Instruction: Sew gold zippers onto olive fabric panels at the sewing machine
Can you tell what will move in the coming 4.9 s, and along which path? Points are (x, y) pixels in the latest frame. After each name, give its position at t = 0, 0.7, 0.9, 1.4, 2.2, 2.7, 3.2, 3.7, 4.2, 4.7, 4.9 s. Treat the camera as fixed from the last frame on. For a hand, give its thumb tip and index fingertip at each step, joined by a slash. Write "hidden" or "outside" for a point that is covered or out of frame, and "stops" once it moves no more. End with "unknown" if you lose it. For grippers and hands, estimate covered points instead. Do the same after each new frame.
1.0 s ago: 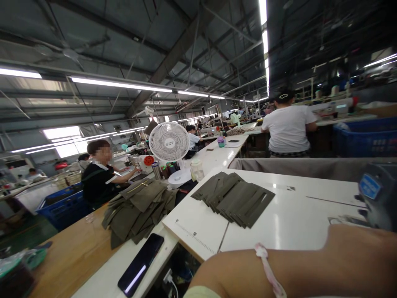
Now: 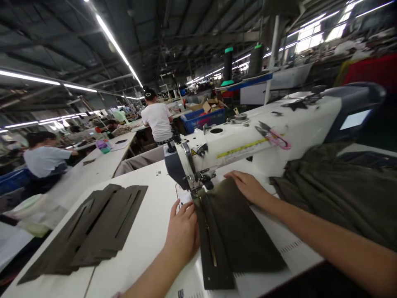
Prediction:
olive fabric panel with gold zipper and facing: (233, 232) (237, 234) (234, 229) (234, 231) (224, 222) (230, 221) (228, 212) (225, 202) (220, 199) (220, 202) (220, 203)
left hand: (197, 222)/(205, 215) (197, 225)/(204, 217) (194, 224)/(199, 207) (195, 223)/(205, 211) (198, 230)/(208, 219) (200, 232)/(210, 224) (198, 221)/(207, 215) (196, 207)/(203, 205) (193, 220)/(203, 206) (194, 218)/(203, 208) (195, 217)/(205, 207)
right hand: (229, 176)/(223, 180) (225, 181)/(227, 184) (207, 207)/(200, 201) (207, 210)/(198, 201) (216, 227)/(210, 228) (220, 255)/(210, 247) (216, 240)/(206, 233) (210, 220)/(201, 218) (207, 202)/(205, 198) (203, 197)/(207, 197) (203, 195)/(207, 195)

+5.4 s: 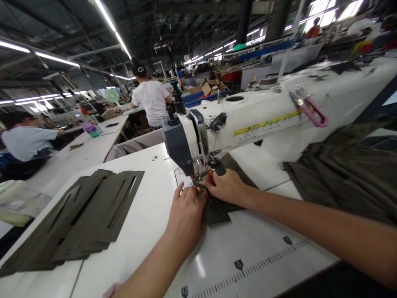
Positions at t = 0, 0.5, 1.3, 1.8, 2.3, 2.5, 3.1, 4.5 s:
olive fabric panel with gold zipper and facing: (226, 189) (227, 188) (229, 183) (224, 178) (226, 179) (225, 177) (222, 174) (219, 173)
left hand: (197, 208)/(208, 195) (196, 211)/(208, 197) (200, 215)/(211, 206) (198, 204)/(205, 195) (198, 202)/(205, 198) (198, 197)/(204, 194) (197, 197)/(202, 194) (196, 189)/(201, 191)
right hand: (206, 180)/(209, 182) (203, 175)/(207, 176) (221, 218)/(206, 207) (215, 199)/(201, 195) (218, 204)/(206, 198) (213, 200)/(204, 194) (210, 191)/(202, 187) (207, 186)/(201, 190)

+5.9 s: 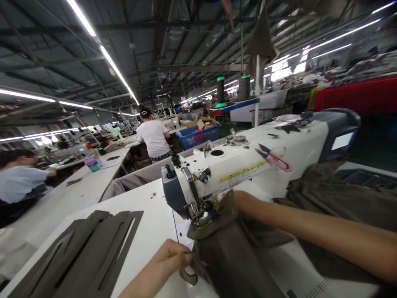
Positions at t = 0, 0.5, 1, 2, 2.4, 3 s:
olive fabric panel with gold zipper and facing: (239, 252) (241, 248) (244, 249) (237, 247) stops
left hand: (195, 255)/(202, 271) (254, 281)/(256, 260) (196, 241)/(199, 236) (194, 234)/(201, 235) (194, 233)/(200, 236) (193, 230)/(199, 231)

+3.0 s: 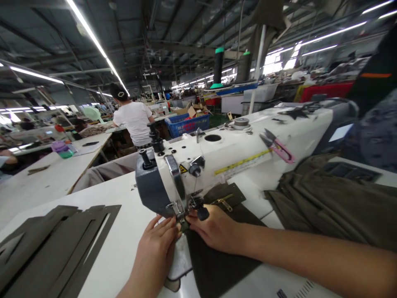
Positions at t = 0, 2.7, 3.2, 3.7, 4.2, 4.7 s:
olive fabric panel with gold zipper: hidden (382, 234) (392, 239) outside outside outside
right hand: (192, 224)/(188, 230) (381, 265)/(361, 242) (394, 223)/(394, 233) outside outside (284, 292)/outside

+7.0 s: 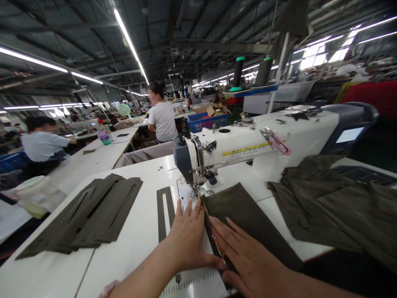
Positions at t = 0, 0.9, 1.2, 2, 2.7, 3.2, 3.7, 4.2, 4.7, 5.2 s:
olive fabric panel with gold zipper: (245, 228) (236, 214) (232, 218) (235, 222) (232, 211) (232, 210) (231, 212) (234, 221) (235, 216) (232, 207)
slotted olive facing strip: (166, 217) (175, 235) (178, 241) (209, 234) (204, 218) (207, 213) (206, 220) (207, 233) (209, 228) (209, 218)
right hand: (224, 264)/(211, 232) (213, 226)/(203, 209) (210, 227)/(200, 208) (215, 229)/(198, 210) (202, 223)/(197, 201) (203, 221)/(199, 200) (204, 226)/(201, 200) (214, 228)/(198, 210) (214, 220)/(200, 204) (215, 214)/(201, 198)

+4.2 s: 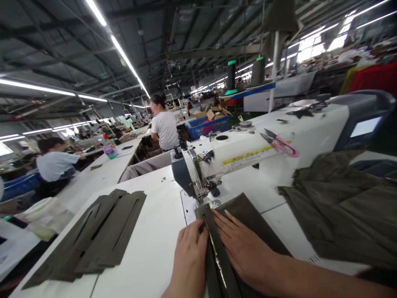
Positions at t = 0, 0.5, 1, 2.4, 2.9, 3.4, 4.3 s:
olive fabric panel with gold zipper: (245, 236) (246, 229) (241, 219) (241, 221) (244, 224) (239, 219) (242, 219)
slotted olive facing strip: (215, 252) (218, 246) (218, 237) (220, 239) (220, 241) (215, 234) (211, 223)
left hand: (201, 236)/(210, 227) (202, 229)/(210, 220) (208, 220)/(212, 215) (205, 224)/(211, 215) (203, 222)/(210, 217) (199, 214)/(207, 213) (204, 232)/(215, 226)
right hand: (223, 245)/(203, 224) (223, 235)/(206, 216) (224, 228)/(206, 211) (224, 227)/(205, 211) (222, 227)/(206, 210) (215, 218)/(202, 206) (227, 263)/(218, 267)

